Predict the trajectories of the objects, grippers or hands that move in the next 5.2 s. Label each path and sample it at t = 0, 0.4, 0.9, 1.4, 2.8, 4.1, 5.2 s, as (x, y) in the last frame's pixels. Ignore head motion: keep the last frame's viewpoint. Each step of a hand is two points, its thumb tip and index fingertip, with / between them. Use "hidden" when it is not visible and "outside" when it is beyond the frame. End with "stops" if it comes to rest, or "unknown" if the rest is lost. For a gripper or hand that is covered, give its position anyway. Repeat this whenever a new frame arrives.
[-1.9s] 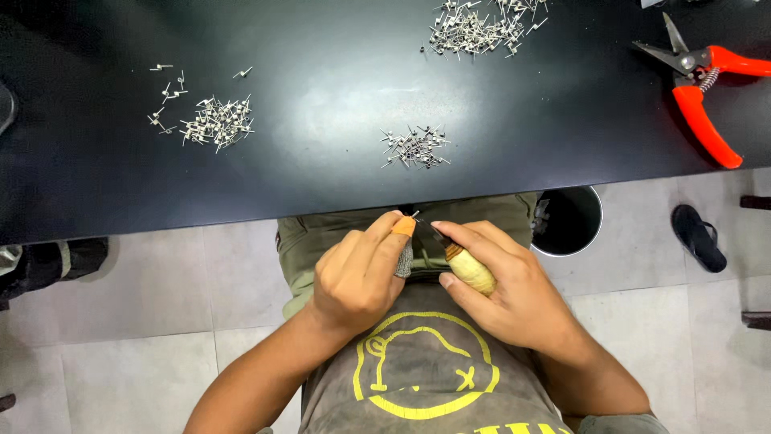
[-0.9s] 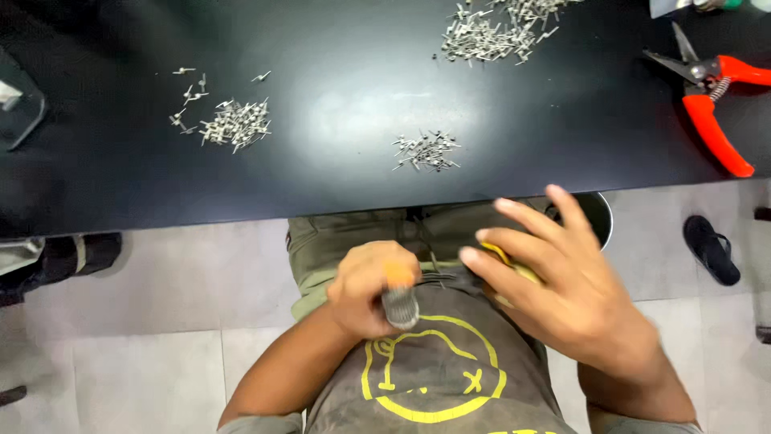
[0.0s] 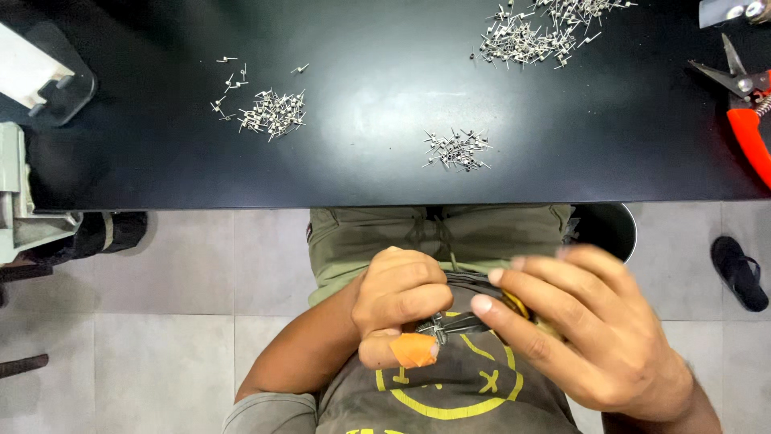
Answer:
wooden-handled scraper knife: (512, 313) (505, 315) (587, 207) (494, 125) (495, 258) (486, 260) (484, 257)
green-handled pin tool: (424, 323) (425, 323) (318, 218) (240, 141) (409, 229) (401, 230) (410, 222)
left hand: (416, 345)/(421, 342) (423, 347)/(425, 330) (383, 272)/(364, 280) (255, 127)/(237, 83) (440, 219)/(449, 197) (445, 224)/(458, 204) (410, 233)/(453, 209)
right hand: (521, 327)/(483, 303) (517, 316)/(487, 299) (547, 197)/(573, 157) (494, 144)/(486, 125) (466, 270)/(479, 216) (465, 265)/(466, 220) (465, 272)/(470, 222)

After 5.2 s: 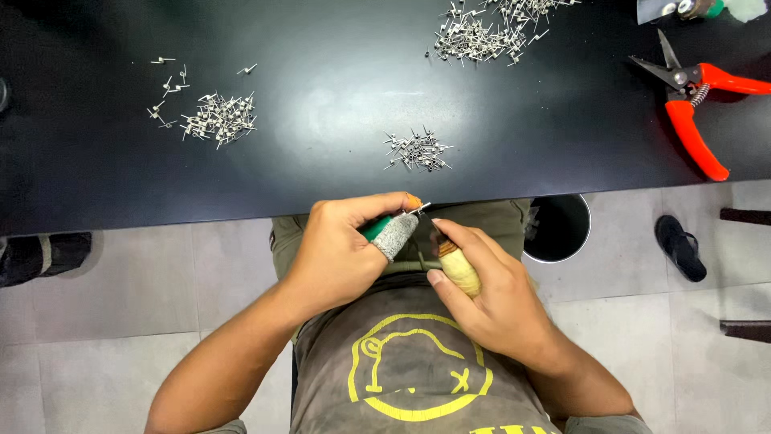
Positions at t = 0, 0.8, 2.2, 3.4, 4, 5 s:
wooden-handled scraper knife: (453, 258) (480, 152) (465, 246) (455, 259) (453, 259) (461, 258)
green-handled pin tool: (377, 228) (220, 167) (379, 229) (374, 242) (371, 235) hidden
small metal spring: (420, 209) (260, 136) (263, 118) stops
left hand: (377, 238)/(420, 212) (248, 157)/(260, 130) (412, 216)/(417, 198) (398, 224)/(410, 209) (410, 226)/(421, 208) (393, 221)/(415, 215)
right hand: (435, 274)/(437, 223) (464, 148)/(461, 144) (444, 263)/(451, 196) (434, 269)/(435, 223) (436, 268)/(435, 221) (443, 273)/(440, 224)

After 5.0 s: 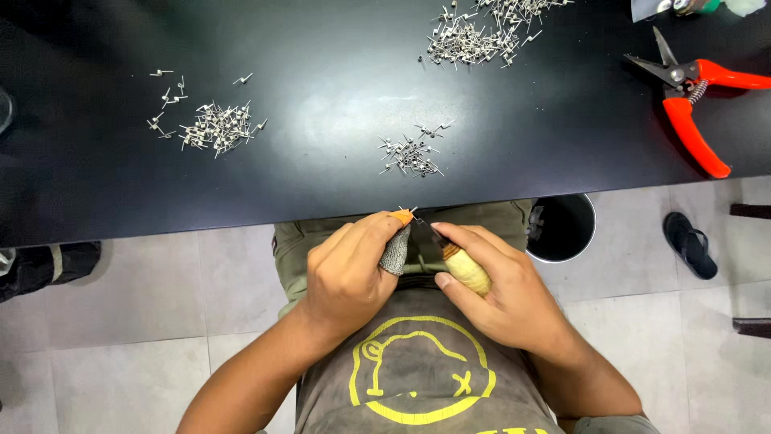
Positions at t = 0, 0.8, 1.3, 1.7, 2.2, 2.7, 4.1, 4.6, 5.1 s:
wooden-handled scraper knife: (459, 262) (453, 269) (452, 272) (492, 307) (473, 319) (525, 117) (505, 223) (450, 262) (448, 263)
green-handled pin tool: hidden (383, 265) (374, 259) (386, 333) (382, 340) (203, 186) hidden (365, 242) (368, 243)
small metal spring: (411, 212) (402, 227) (402, 229) (395, 340) (398, 349) hidden hidden hidden hidden
left hand: (389, 226)/(411, 220) (394, 228)/(403, 226) (392, 245)/(392, 230) (386, 351)/(379, 322) (382, 373)/(395, 323) (218, 144)/(189, 126) (430, 251)/(444, 240) (401, 231)/(401, 209) (398, 237)/(406, 212)
right hand: (441, 276)/(437, 228) (439, 279)/(427, 234) (451, 266)/(437, 235) (492, 309)/(466, 302) (482, 324)/(448, 315) (486, 143)/(499, 92) (449, 243)/(472, 218) (432, 276)/(431, 224) (429, 273)/(427, 226)

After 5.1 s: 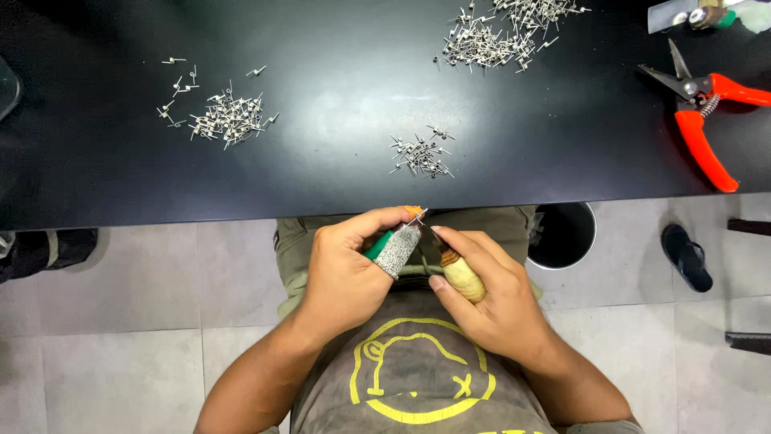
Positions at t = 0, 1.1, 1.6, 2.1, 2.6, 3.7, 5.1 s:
wooden-handled scraper knife: (457, 268) (453, 268) (455, 269) (456, 267) (465, 265) (454, 273) (493, 295)
green-handled pin tool: (378, 245) hidden (368, 243) (380, 240) (387, 244) (395, 262) (379, 338)
small metal spring: (419, 216) (414, 213) (419, 215) (421, 217) (413, 212) (408, 227) (395, 339)
left hand: (408, 240)/(418, 215) (394, 224)/(410, 213) (411, 230)/(426, 215) (412, 240)/(420, 215) (396, 225)/(408, 215) (404, 233)/(409, 227) (382, 350)/(369, 360)
right hand: (437, 277)/(438, 230) (433, 276)/(434, 230) (437, 277)/(438, 230) (437, 278)/(436, 228) (444, 278)/(442, 228) (437, 281)/(432, 236) (487, 312)/(454, 294)

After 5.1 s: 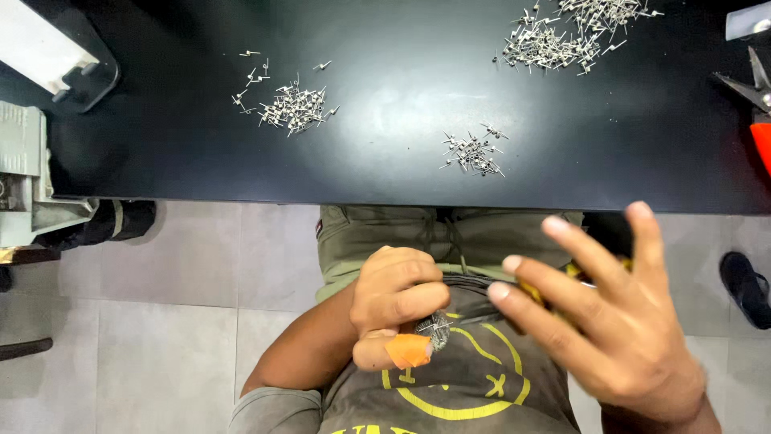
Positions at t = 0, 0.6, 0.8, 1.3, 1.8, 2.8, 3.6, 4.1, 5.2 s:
wooden-handled scraper knife: (540, 295) (515, 123) (507, 130) (517, 121) (476, 89) (578, 231) (510, 268) (505, 267) (503, 267)
green-handled pin tool: (423, 324) (281, 140) (290, 138) (341, 179) (373, 189) hidden (427, 230) (430, 233) hidden
left hand: (425, 336)/(413, 344) (290, 120)/(290, 92) (310, 119)/(294, 82) (369, 158)/(361, 129) (404, 176)/(397, 142) (486, 253)/(514, 242) (465, 225)/(470, 203) (462, 229)/(474, 207) (448, 222)/(465, 209)
right hand: (532, 312)/(500, 291) (505, 143)/(505, 120) (510, 151)/(501, 129) (517, 142)/(508, 123) (477, 105)/(469, 90) (512, 246)/(542, 220) (483, 277)/(493, 229) (484, 274)/(490, 225) (481, 271)/(485, 226)

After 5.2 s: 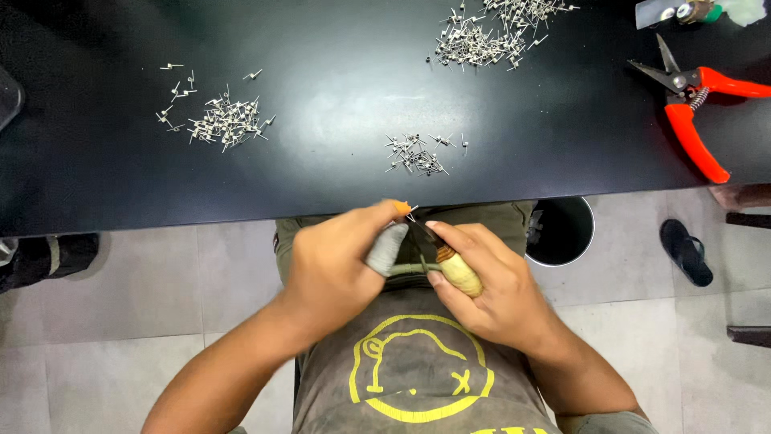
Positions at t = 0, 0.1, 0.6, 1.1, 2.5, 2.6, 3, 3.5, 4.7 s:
wooden-handled scraper knife: (452, 264) (453, 269) (450, 264) (452, 263) (450, 265) (456, 265) (454, 265) (450, 269) (462, 306)
green-handled pin tool: hidden hidden (364, 239) (372, 238) (370, 239) (370, 242) (380, 250) (392, 259) (378, 332)
small metal spring: (411, 212) (413, 213) (415, 211) (414, 213) (409, 212) (407, 209) (409, 216) (403, 226) (392, 335)
left hand: (393, 226)/(407, 211) (376, 228)/(406, 210) (403, 226)/(419, 212) (395, 236)/(415, 220) (400, 231)/(408, 213) (396, 231)/(398, 207) (384, 235)/(401, 223) (398, 223)/(403, 226) (381, 341)/(370, 350)
right hand: (431, 271)/(430, 226) (435, 278)/(432, 232) (432, 272)/(432, 226) (434, 277)/(432, 227) (433, 280)/(429, 228) (438, 279)/(433, 227) (437, 278)/(429, 227) (436, 277)/(426, 231) (470, 300)/(433, 300)

